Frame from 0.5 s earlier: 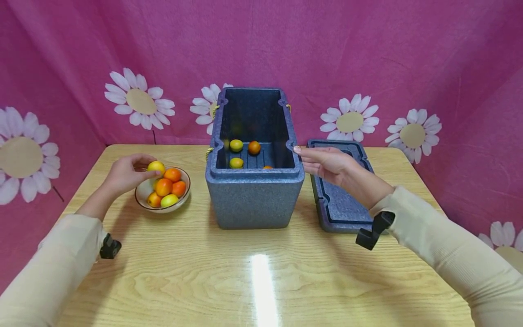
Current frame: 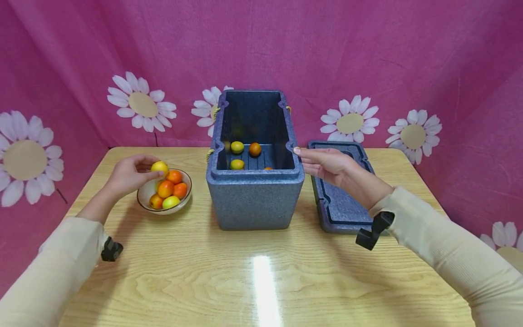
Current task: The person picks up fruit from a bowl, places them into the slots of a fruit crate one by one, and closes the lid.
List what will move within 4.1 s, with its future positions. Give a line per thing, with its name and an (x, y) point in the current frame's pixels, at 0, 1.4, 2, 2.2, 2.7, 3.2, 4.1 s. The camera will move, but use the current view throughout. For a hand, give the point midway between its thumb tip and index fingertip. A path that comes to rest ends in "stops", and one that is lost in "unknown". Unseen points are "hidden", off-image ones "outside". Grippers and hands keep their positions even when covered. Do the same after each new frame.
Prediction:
yellow lemon: (159, 169) (174, 169) (179, 164) (180, 160) (184, 153) (192, 142) (214, 106)
left hand: (170, 167) (184, 166) (188, 161) (188, 158) (193, 151) (200, 140) (222, 105)

